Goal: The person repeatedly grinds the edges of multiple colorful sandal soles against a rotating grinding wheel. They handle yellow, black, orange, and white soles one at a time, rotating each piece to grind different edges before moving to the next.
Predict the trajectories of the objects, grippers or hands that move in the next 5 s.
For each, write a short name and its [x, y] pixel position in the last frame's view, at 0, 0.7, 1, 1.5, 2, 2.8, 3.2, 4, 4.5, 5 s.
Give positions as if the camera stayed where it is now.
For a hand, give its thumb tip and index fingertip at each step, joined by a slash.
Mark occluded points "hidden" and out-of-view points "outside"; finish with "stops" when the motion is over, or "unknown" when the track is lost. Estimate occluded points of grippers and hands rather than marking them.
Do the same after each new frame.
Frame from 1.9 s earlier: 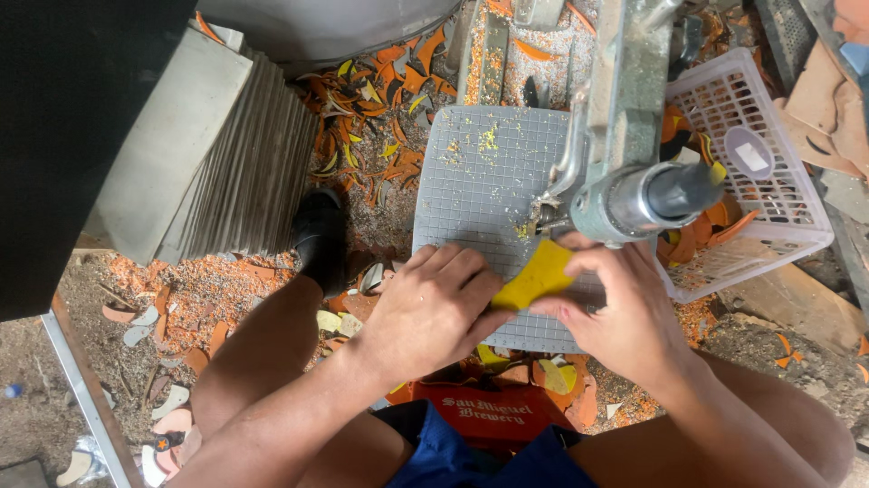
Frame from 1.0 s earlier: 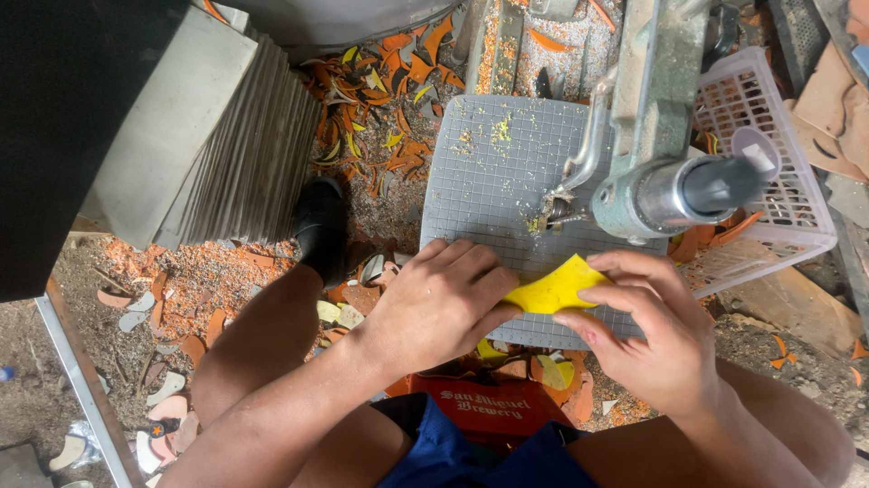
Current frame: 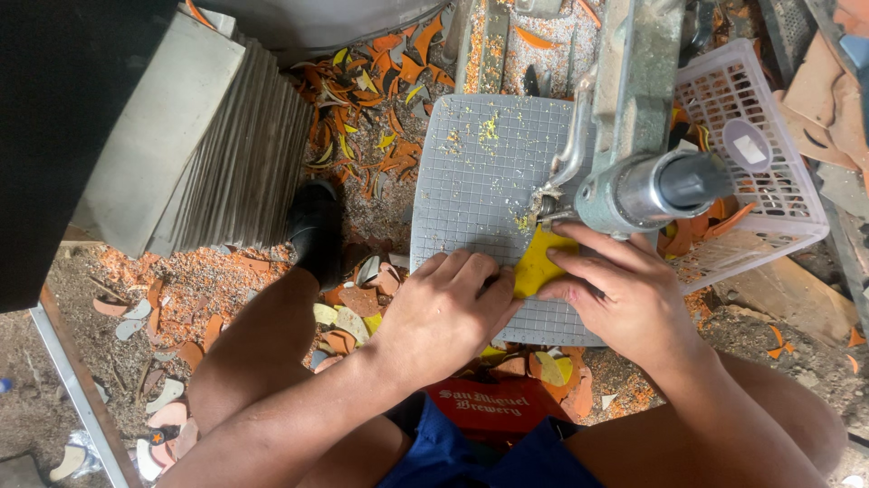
yellow sole piece: [539, 263] [539, 262] [538, 265] [537, 265] [536, 265] [534, 262] [542, 257] [544, 252] [546, 247] [549, 241]
left hand: [514, 308]/[502, 288] [516, 308]/[505, 285] [513, 311]/[501, 294] [511, 310]/[499, 294] [510, 309]/[498, 292] [516, 308]/[496, 295] [525, 303]/[508, 288] [533, 297]/[513, 282] [537, 289]/[519, 272] [543, 276]/[521, 268]
right hand: [565, 286]/[558, 258] [563, 280]/[562, 254] [570, 283]/[561, 260] [568, 283]/[562, 262] [561, 283]/[561, 262] [552, 283]/[556, 263] [561, 270]/[565, 251] [570, 262]/[567, 239] [564, 256]/[569, 226] [566, 242]/[582, 207]

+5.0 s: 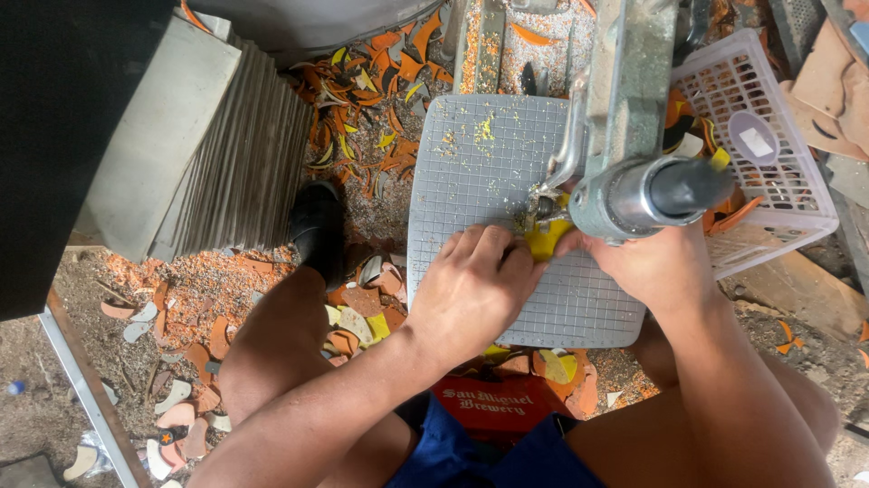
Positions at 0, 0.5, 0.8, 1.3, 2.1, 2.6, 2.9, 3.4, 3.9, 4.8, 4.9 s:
yellow sole piece: [546, 237] [547, 231] [545, 234] [545, 226] [542, 203] [536, 181] [532, 171] [529, 158] [529, 141] hidden hidden
left hand: [540, 272]/[518, 264] [549, 269]/[525, 254] [483, 239]/[496, 209] [488, 240]/[517, 195] [499, 228]/[517, 187] [493, 226]/[510, 185] [492, 227]/[504, 182] [495, 228]/[502, 174] [503, 206]/[524, 185] [407, 182]/[392, 145] [407, 184]/[392, 150]
right hand: [563, 237]/[578, 202] [571, 223]/[584, 201] [523, 278]/[557, 242] [530, 265]/[562, 261] [544, 251]/[572, 247] [551, 240]/[572, 213] [557, 235]/[572, 203] [568, 224]/[573, 198] [567, 192]/[593, 136] [473, 336]/[474, 312] [452, 335]/[460, 310]

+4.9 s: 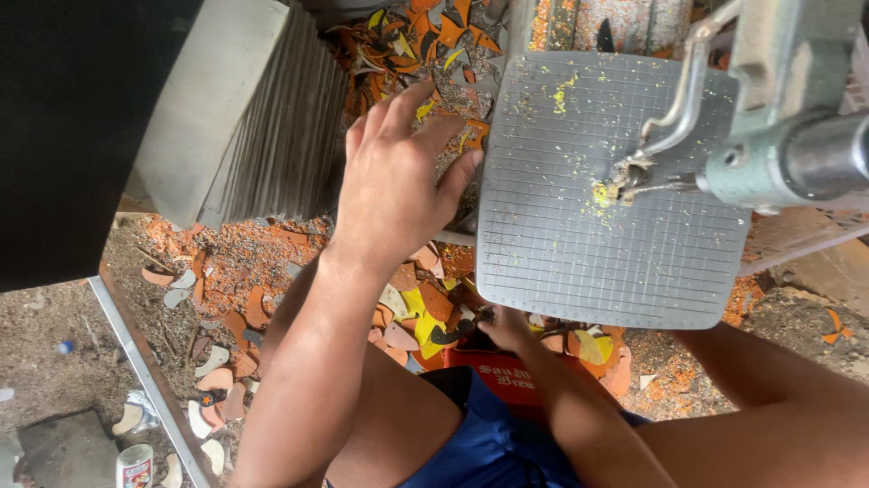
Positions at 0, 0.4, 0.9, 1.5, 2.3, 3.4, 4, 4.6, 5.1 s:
black sole piece with orange edge: hidden [505, 381] [632, 254] [614, 257] [609, 245] [620, 236] [628, 230] [624, 231] [618, 232]
left hand: [473, 160]/[459, 122] [471, 164]/[459, 121] [485, 164]/[474, 128] [593, 311]/[578, 275] [589, 291]/[578, 254] [616, 274]/[601, 240] [625, 269]/[608, 233] [537, 196]/[557, 160] [551, 214]/[603, 180]
right hand: [480, 321]/[488, 296] [528, 375]/[506, 374] [690, 300]/[696, 282] [643, 285]/[633, 255] [636, 268]/[622, 247] [658, 240]/[649, 219] [662, 222]/[670, 205] [599, 281]/[654, 255] [581, 268]/[645, 278]

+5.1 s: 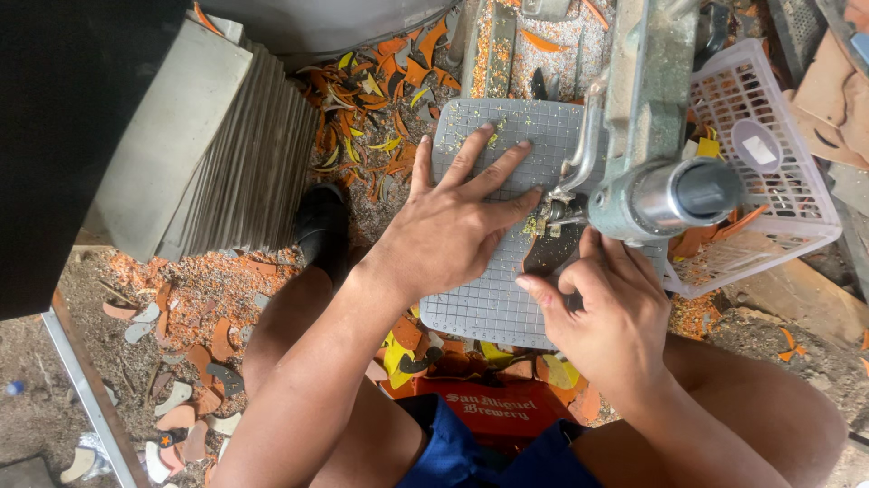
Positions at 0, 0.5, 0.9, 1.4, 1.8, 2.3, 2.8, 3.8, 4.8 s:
black sole piece with orange edge: [550, 248] [550, 241] [552, 232] [555, 219] [552, 204] [550, 186] [547, 175] [543, 166] [748, 137]
left hand: [491, 233]/[535, 201] [498, 232]/[536, 192] [502, 229]/[535, 190] [511, 228]/[530, 191] [516, 231]/[522, 185] [518, 229]/[520, 182] [516, 226]/[514, 181] [512, 226]/[510, 178] [506, 192]/[521, 181]
right hand: [519, 282]/[575, 289] [525, 276]/[570, 252] [527, 276]/[581, 264] [543, 268]/[589, 235] [546, 266]/[579, 208] [555, 258]/[576, 185] [556, 248]/[575, 174] [565, 240]/[581, 188] [726, 158]/[748, 142]

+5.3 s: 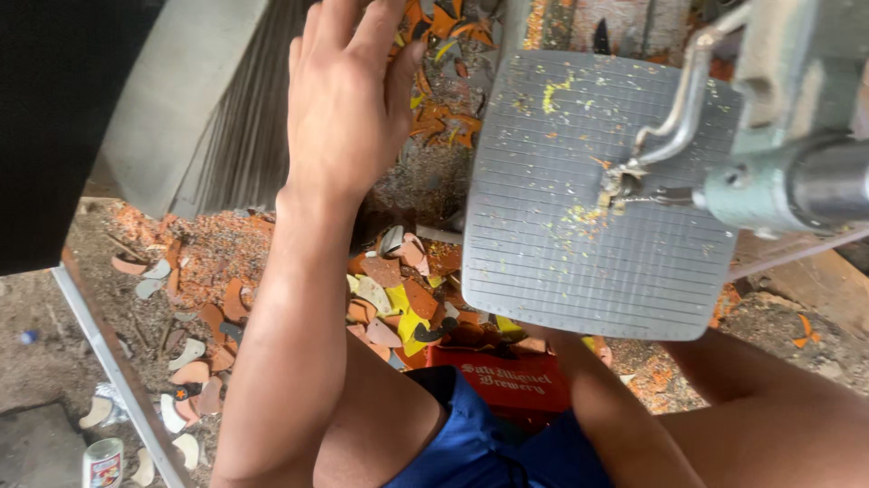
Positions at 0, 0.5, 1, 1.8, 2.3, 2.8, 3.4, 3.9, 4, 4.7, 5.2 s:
yellow sole piece: hidden hidden [649, 261] [606, 247] [606, 242] [607, 240] [609, 235] [608, 230] [608, 228] [609, 227] [607, 219]
left hand: [412, 61]/[405, 9] [440, 124]/[434, 97] [469, 145]/[464, 124] [577, 308]/[567, 273] [576, 296]/[565, 269] [574, 296]/[567, 264] [581, 288]/[569, 265] [584, 282]/[571, 262] [585, 281]/[571, 260] [586, 271]/[572, 253] [595, 262]/[583, 242]
right hand: [516, 314]/[518, 293] [492, 323]/[481, 285] [683, 294]/[686, 270] [628, 278]/[617, 251] [630, 272]/[620, 247] [629, 268]/[622, 246] [630, 256]/[627, 243] [635, 243]/[628, 232] [635, 244]/[628, 230] [623, 235]/[627, 217] [632, 221]/[633, 202]

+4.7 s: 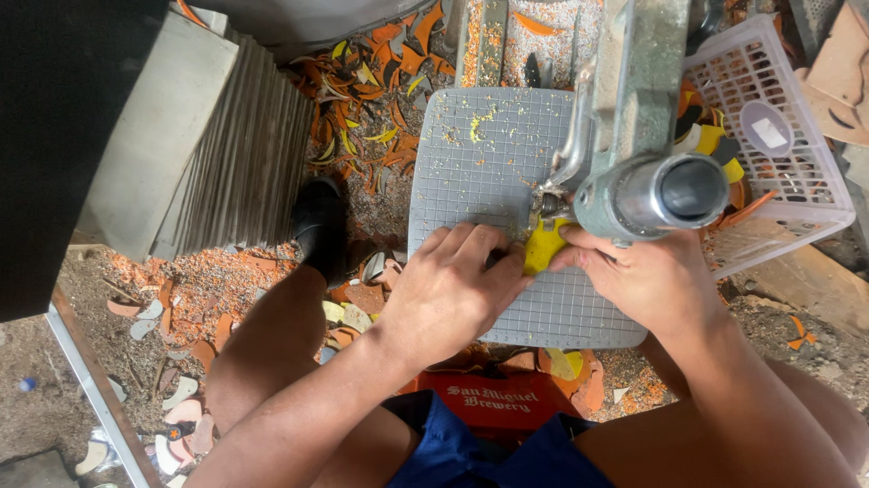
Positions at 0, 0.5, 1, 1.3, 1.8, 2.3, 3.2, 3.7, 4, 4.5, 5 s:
yellow sole piece: [545, 244] [543, 235] [538, 237] [532, 241] [537, 237] [534, 224] [529, 192] [526, 172] [524, 156] [538, 150] [700, 141]
left hand: [525, 286]/[510, 269] [534, 277]/[521, 259] [543, 277]/[523, 262] [519, 306]/[501, 262] [476, 247]/[512, 210] [477, 243]/[511, 201] [480, 237]/[504, 203] [481, 233]/[503, 193] [490, 230]/[507, 184] [488, 213]/[493, 194] [384, 125]/[366, 92]
right hand: [562, 251]/[561, 234] [572, 236]/[568, 219] [583, 228]/[567, 222] [563, 251]/[575, 200] [516, 283]/[563, 259] [519, 273]/[565, 241] [531, 253]/[549, 214] [539, 244]/[559, 219] [573, 227]/[569, 204] [587, 194]/[590, 160] [689, 227]/[714, 208]

